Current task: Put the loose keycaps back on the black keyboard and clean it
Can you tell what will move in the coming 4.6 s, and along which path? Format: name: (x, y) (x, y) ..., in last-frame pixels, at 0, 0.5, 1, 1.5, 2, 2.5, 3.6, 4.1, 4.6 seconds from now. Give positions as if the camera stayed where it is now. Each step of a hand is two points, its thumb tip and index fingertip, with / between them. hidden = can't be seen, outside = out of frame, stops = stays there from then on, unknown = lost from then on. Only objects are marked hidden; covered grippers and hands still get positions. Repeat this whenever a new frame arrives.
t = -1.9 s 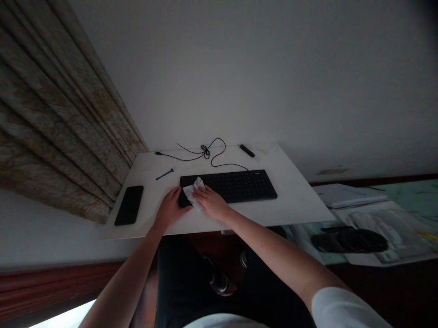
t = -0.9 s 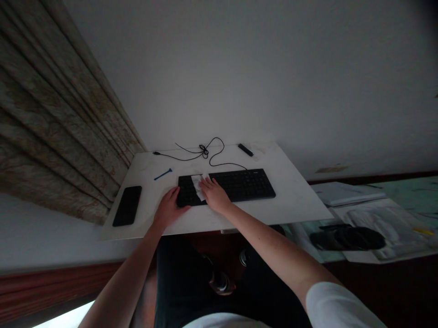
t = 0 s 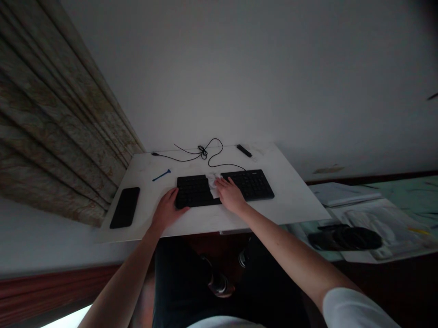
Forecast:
white cleaning wipe: (214, 185) (216, 186) (215, 189) (211, 190) (208, 189) (215, 185) (216, 189) (218, 187) (232, 182)
left hand: (187, 207)/(179, 189) (186, 207)/(180, 189) (187, 207)/(180, 189) (187, 207)/(179, 189) (186, 207)/(179, 189) (207, 203)/(208, 191) (207, 202)/(208, 191) (207, 202)/(208, 192) (199, 199)/(200, 190)
right hand: (218, 191)/(211, 184) (220, 195)/(213, 188) (218, 199)/(211, 190) (216, 201)/(208, 193) (210, 200)/(203, 192) (218, 197)/(211, 189) (220, 201)/(211, 193) (220, 201)/(212, 194) (232, 178)/(232, 177)

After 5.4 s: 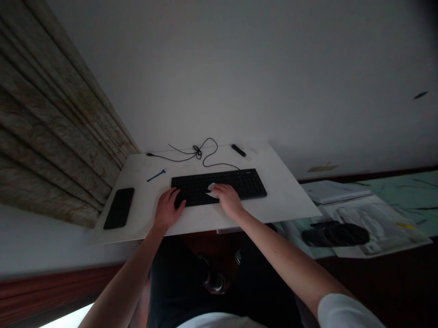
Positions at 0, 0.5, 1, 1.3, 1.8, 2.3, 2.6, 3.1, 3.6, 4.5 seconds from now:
white cleaning wipe: (212, 190) (199, 182) (217, 181) (241, 176) (230, 177) (242, 177) (250, 174) (255, 182) (257, 189) (254, 185)
right hand: (218, 194)/(209, 191) (197, 191)/(197, 190) (222, 186)/(213, 184) (247, 182)/(236, 176) (235, 184)/(224, 179) (249, 185)/(237, 179) (256, 181)/(246, 174) (263, 189)/(250, 182) (261, 198)/(253, 191) (262, 192)/(250, 188)

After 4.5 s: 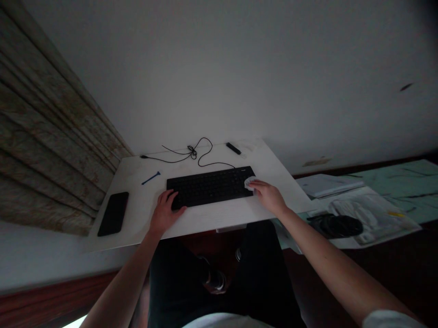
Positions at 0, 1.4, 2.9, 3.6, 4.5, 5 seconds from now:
white cleaning wipe: (250, 182) (244, 183) (241, 175) (221, 179) (209, 180) (229, 180)
right hand: (258, 189)/(246, 186) (250, 189)/(238, 187) (245, 178)/(238, 175) (222, 187)/(212, 186) (207, 190)/(197, 185) (231, 190)/(220, 186)

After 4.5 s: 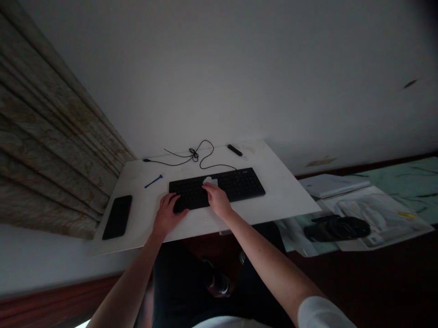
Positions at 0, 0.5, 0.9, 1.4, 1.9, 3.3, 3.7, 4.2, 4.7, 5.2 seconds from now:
white cleaning wipe: (210, 182) (230, 182) (247, 180) (194, 192) (214, 189) (205, 190) (194, 191) (232, 181) (247, 177) (247, 176)
right hand: (209, 193)/(199, 188) (233, 192)/(222, 188) (247, 187)/(242, 182) (192, 207)/(183, 204) (216, 204)/(204, 200) (204, 203)/(194, 198) (193, 210)/(183, 201) (239, 198)/(226, 188) (256, 184)/(249, 178) (253, 179)/(248, 175)

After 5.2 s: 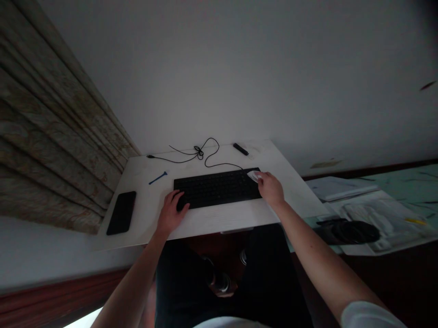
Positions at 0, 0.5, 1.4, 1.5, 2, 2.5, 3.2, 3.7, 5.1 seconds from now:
white cleaning wipe: (254, 176) (259, 194) (214, 201) (200, 202) (175, 209) (253, 195) (175, 212) (170, 186) (174, 183)
left hand: (187, 204)/(184, 194) (172, 204)/(175, 193) (172, 204)/(174, 194) (171, 204)/(174, 194) (168, 201)/(172, 195) (170, 200)/(173, 195) (163, 202)/(166, 195) (163, 202)/(164, 195) (171, 201)/(176, 192)
right hand: (261, 180)/(255, 175) (260, 197)/(257, 197) (215, 204)/(211, 207) (200, 206)/(198, 210) (177, 211)/(175, 213) (256, 197)/(253, 198) (178, 213)/(178, 216) (170, 185)/(171, 187) (177, 187)/(173, 190)

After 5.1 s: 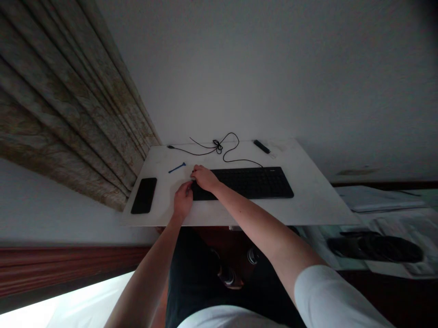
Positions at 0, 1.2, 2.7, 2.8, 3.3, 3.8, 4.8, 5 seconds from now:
white cleaning wipe: (193, 174) (280, 175) (283, 183) (285, 183) (252, 185) (194, 185) (290, 188) (284, 181)
right hand: (196, 178)/(191, 180) (284, 177)/(278, 175) (285, 194)/(276, 187) (289, 193)/(281, 186) (245, 195)/(240, 194) (192, 200)/(187, 201) (298, 196)/(291, 195) (294, 186)/(287, 184)

